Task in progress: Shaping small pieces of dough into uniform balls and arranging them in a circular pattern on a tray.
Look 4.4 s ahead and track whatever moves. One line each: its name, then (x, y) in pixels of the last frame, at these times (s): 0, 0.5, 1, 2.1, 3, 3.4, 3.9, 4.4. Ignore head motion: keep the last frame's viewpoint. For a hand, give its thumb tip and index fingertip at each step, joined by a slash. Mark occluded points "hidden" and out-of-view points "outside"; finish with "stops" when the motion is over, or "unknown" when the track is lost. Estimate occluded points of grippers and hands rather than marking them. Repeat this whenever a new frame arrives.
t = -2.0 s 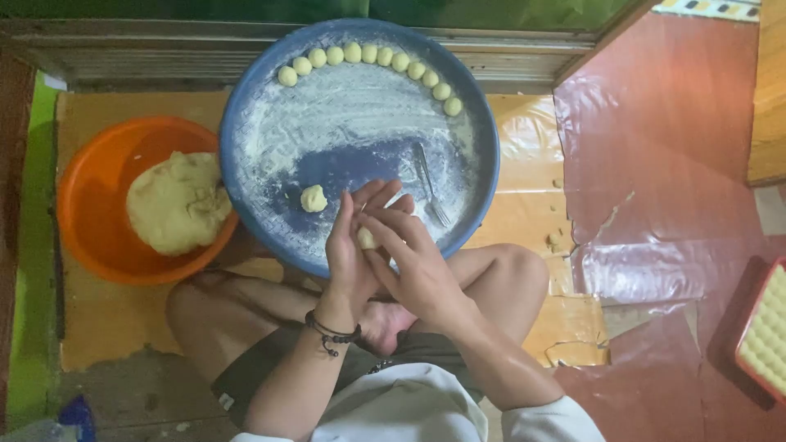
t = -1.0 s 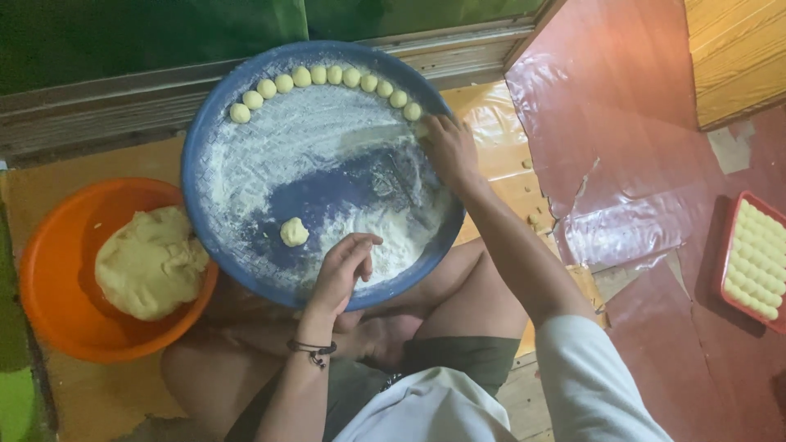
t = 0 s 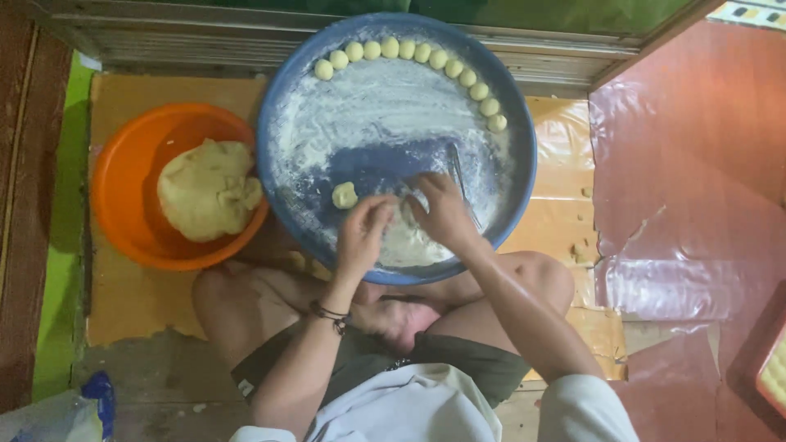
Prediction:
pale yellow dough piece: (345, 195) (372, 181) (404, 184) (384, 162) (379, 159) (388, 170) (412, 179) (408, 184)
metal fork: (459, 182) (459, 182) (459, 182) (412, 186) hidden hidden (450, 173) (468, 195)
left hand: (390, 207)/(395, 203) (387, 189)/(376, 174) (419, 196)/(408, 176) (383, 165)/(379, 160) (376, 174)/(372, 167) (372, 165)/(363, 164) (374, 172)/(378, 155) (385, 179)/(386, 154)
right hand: (408, 197)/(407, 184) (414, 200)/(417, 175) (417, 192)/(416, 180) (423, 204)/(420, 186) (401, 202)/(385, 167) (412, 218)/(395, 184) (475, 197)/(459, 163) (411, 201)/(405, 171)

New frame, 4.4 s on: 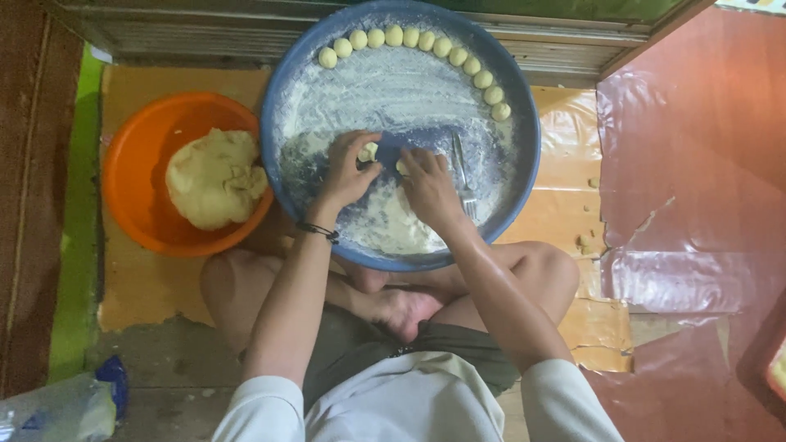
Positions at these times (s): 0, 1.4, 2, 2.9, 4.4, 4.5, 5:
pale yellow dough piece: (403, 166) (397, 162) (403, 168) (399, 170) (401, 158) (405, 160) (423, 169)
left hand: (380, 161)/(381, 135) (399, 166)/(393, 160) (406, 176)/(395, 167) (399, 168)/(390, 162) (390, 160)/(390, 149) (395, 167)/(392, 149) (426, 179)/(429, 193)
right hand: (406, 183)/(400, 153) (405, 161)/(405, 149) (411, 158)/(409, 156) (409, 162)/(409, 156) (417, 161)/(415, 149) (420, 159)/(417, 147) (414, 174)/(404, 185)

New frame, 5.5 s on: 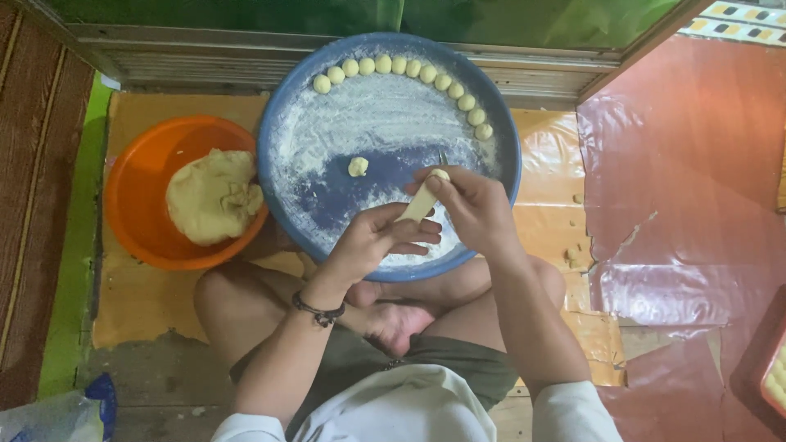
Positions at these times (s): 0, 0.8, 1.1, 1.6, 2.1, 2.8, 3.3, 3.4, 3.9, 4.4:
pale yellow dough piece: (424, 198) (415, 219) (420, 228) (433, 254) (443, 286) (446, 297) (409, 217) (403, 192) (413, 155) (428, 139)
left hand: (414, 224)/(427, 215) (406, 226)/(427, 216) (399, 235)/(425, 225) (419, 255)/(443, 232) (441, 297)/(434, 227) (436, 306)/(434, 284) (389, 216)/(392, 195) (385, 200)/(386, 185) (408, 162)/(402, 128) (425, 169)/(414, 134)
right hand: (427, 178)/(414, 178) (417, 231)/(403, 182) (414, 224)/(420, 190) (429, 269)/(432, 263) (447, 288)/(452, 274) (463, 298)/(459, 288) (428, 220)/(425, 206) (426, 184)/(424, 170) (434, 160)/(413, 140) (440, 144)/(446, 121)

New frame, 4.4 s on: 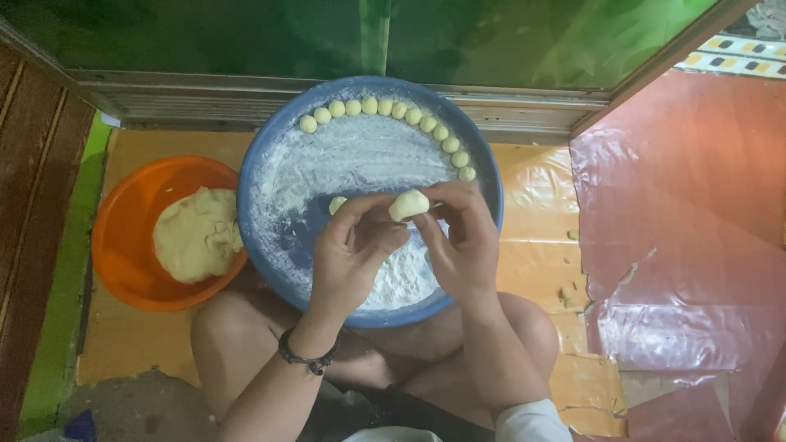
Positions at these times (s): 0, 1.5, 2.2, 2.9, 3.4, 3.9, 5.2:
pale yellow dough piece: (409, 205) (414, 200) (420, 208) (410, 219) (407, 224) (407, 221) (402, 207)
left hand: (406, 234)/(395, 200) (417, 213)/(400, 201) (416, 227)/(405, 213) (417, 228)/(413, 205) (405, 225)/(400, 217) (401, 228)/(390, 222) (386, 222)/(395, 209)
right hand: (422, 209)/(427, 188) (428, 210)/(415, 201) (436, 212)/(428, 206) (415, 227)/(417, 208) (423, 230)/(425, 214) (408, 229)/(406, 212) (411, 219)/(415, 199)

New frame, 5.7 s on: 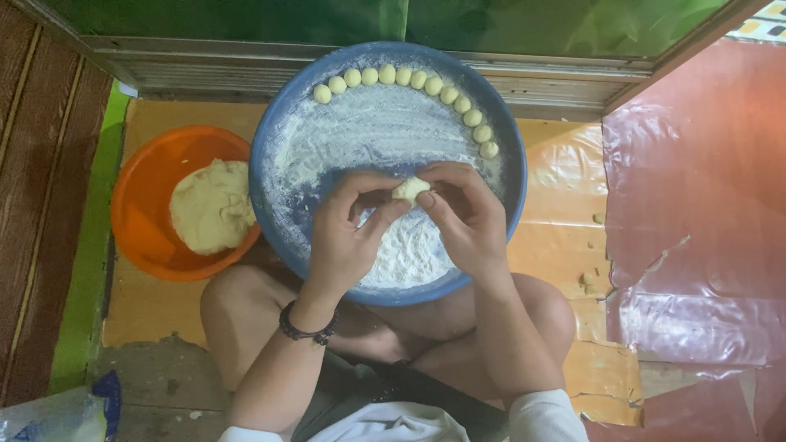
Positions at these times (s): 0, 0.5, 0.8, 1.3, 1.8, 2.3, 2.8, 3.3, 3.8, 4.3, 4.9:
left hand: (407, 202)/(399, 181) (406, 204)/(398, 191) (407, 204)/(398, 180) (398, 205)/(389, 192) (402, 197)/(385, 185) (397, 195)/(396, 183) (397, 194)/(393, 183) (408, 197)/(409, 187) (400, 200)/(399, 187) (397, 206)/(400, 192) (385, 198)/(390, 194)
right hand: (423, 188)/(425, 174) (437, 187)/(444, 179) (440, 190)/(451, 184) (430, 197)/(426, 186) (415, 198)/(415, 189) (418, 199)/(423, 178) (426, 191)/(423, 178) (427, 189)/(436, 185) (421, 201)/(427, 168) (409, 197)/(414, 174) (404, 200)/(407, 185)

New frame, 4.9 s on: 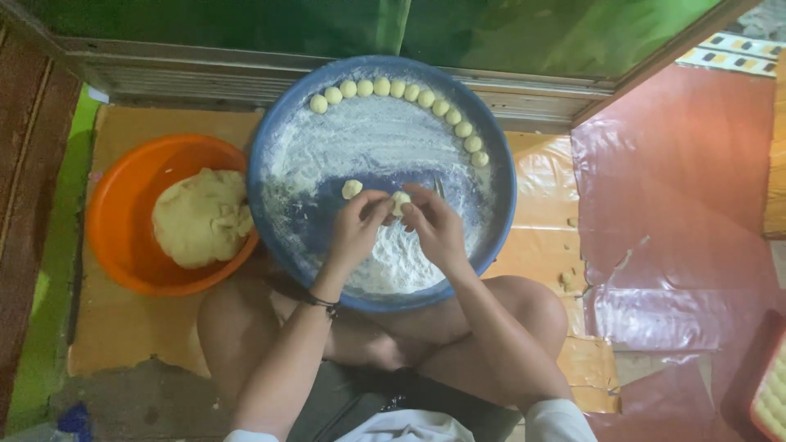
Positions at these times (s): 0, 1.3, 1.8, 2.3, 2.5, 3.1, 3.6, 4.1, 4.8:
right hand: (406, 205)/(407, 191) (405, 212)/(410, 194) (410, 211)/(411, 200) (412, 210)/(412, 195) (413, 208)/(411, 195) (405, 218)/(414, 192) (407, 217)/(411, 195) (410, 215)/(413, 199) (413, 214)/(417, 204)

